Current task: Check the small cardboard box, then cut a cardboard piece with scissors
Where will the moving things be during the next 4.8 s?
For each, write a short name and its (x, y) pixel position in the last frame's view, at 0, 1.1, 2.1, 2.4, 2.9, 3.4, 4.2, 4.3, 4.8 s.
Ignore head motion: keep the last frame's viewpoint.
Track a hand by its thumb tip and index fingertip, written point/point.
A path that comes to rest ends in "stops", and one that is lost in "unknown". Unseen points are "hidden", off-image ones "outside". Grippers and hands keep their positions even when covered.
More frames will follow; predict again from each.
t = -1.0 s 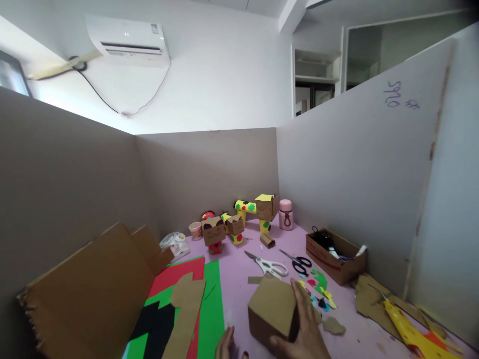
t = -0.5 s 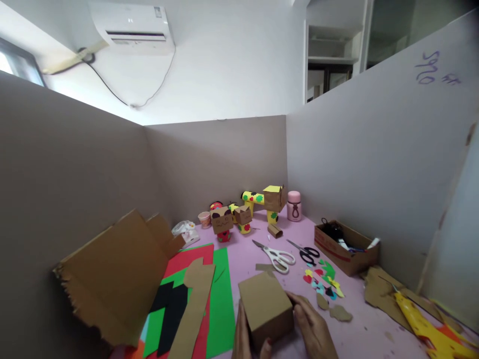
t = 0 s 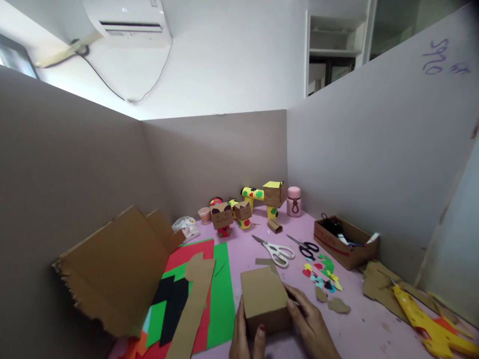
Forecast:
small cardboard box: (266, 300) (270, 304) (269, 313) (271, 313) (278, 311) (278, 311) (267, 311) (268, 308) (271, 302)
right hand: (286, 300)/(278, 285) (295, 332)/(294, 294) (291, 344)/(284, 288) (289, 348)/(285, 287) (298, 299)/(290, 280) (300, 296)/(289, 282) (290, 296)/(276, 302) (292, 295)/(279, 302) (292, 307)/(288, 279)

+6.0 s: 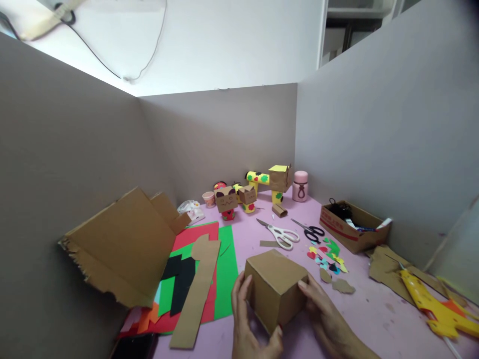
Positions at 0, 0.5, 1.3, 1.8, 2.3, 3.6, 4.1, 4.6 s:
small cardboard box: (275, 289) (276, 283) (286, 295) (282, 300) (279, 295) (280, 290) (272, 286) (274, 294)
left hand: (271, 318)/(247, 280) (263, 313)/(252, 279) (272, 329)/(293, 324) (269, 331)/(285, 341) (279, 325)/(255, 305) (263, 313)/(250, 294) (272, 318)/(240, 282) (249, 289)/(270, 291)
right hand: (298, 282)/(290, 264) (295, 281)/(290, 262) (310, 284)/(305, 265) (308, 291)/(304, 269) (309, 296)/(291, 259) (306, 274)/(299, 259) (301, 280)/(292, 264) (300, 288)/(287, 263)

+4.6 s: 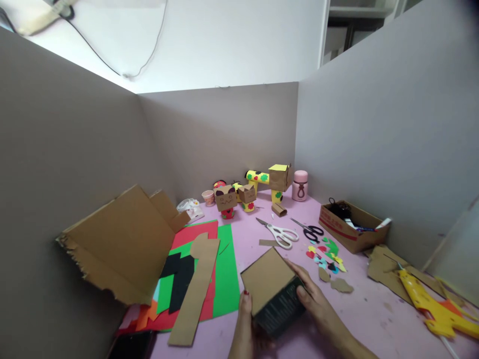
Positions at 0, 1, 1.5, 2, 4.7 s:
small cardboard box: (272, 292) (269, 287) (269, 283) (267, 279) (273, 269)
right hand: (298, 287)/(286, 262) (288, 306)/(283, 263) (291, 290)/(284, 262) (283, 292)/(281, 265) (304, 265)/(293, 262)

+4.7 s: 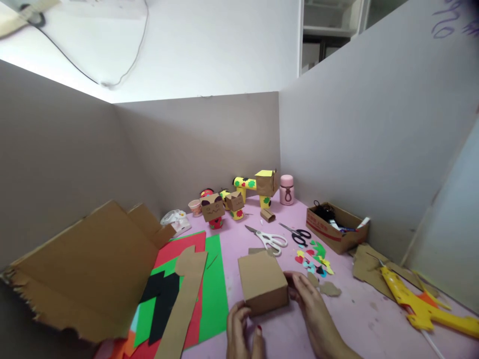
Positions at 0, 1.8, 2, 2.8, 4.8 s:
small cardboard box: (263, 282) (239, 343) (249, 344) (235, 305) (256, 326)
right hand: (292, 275)/(283, 272) outside/(265, 299) (285, 352)/(262, 293) (278, 334)/(265, 286) (284, 313)/(266, 283)

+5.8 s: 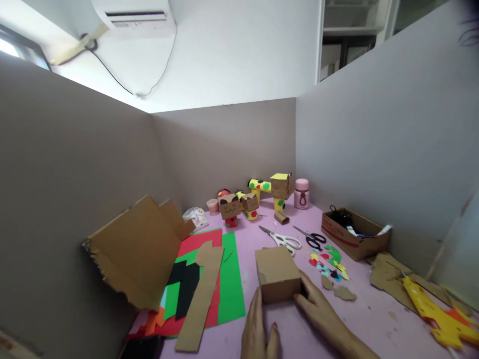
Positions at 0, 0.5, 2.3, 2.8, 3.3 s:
rounded cardboard piece: (204, 253) (204, 253) (202, 250) (231, 260) (307, 316)
left hand: (268, 325)/(259, 295) (256, 331)/(246, 297) (217, 253)/(213, 252) (220, 279)/(219, 260) (285, 320)/(271, 297)
right hand: (297, 296)/(287, 265) (307, 294)/(305, 274) unknown

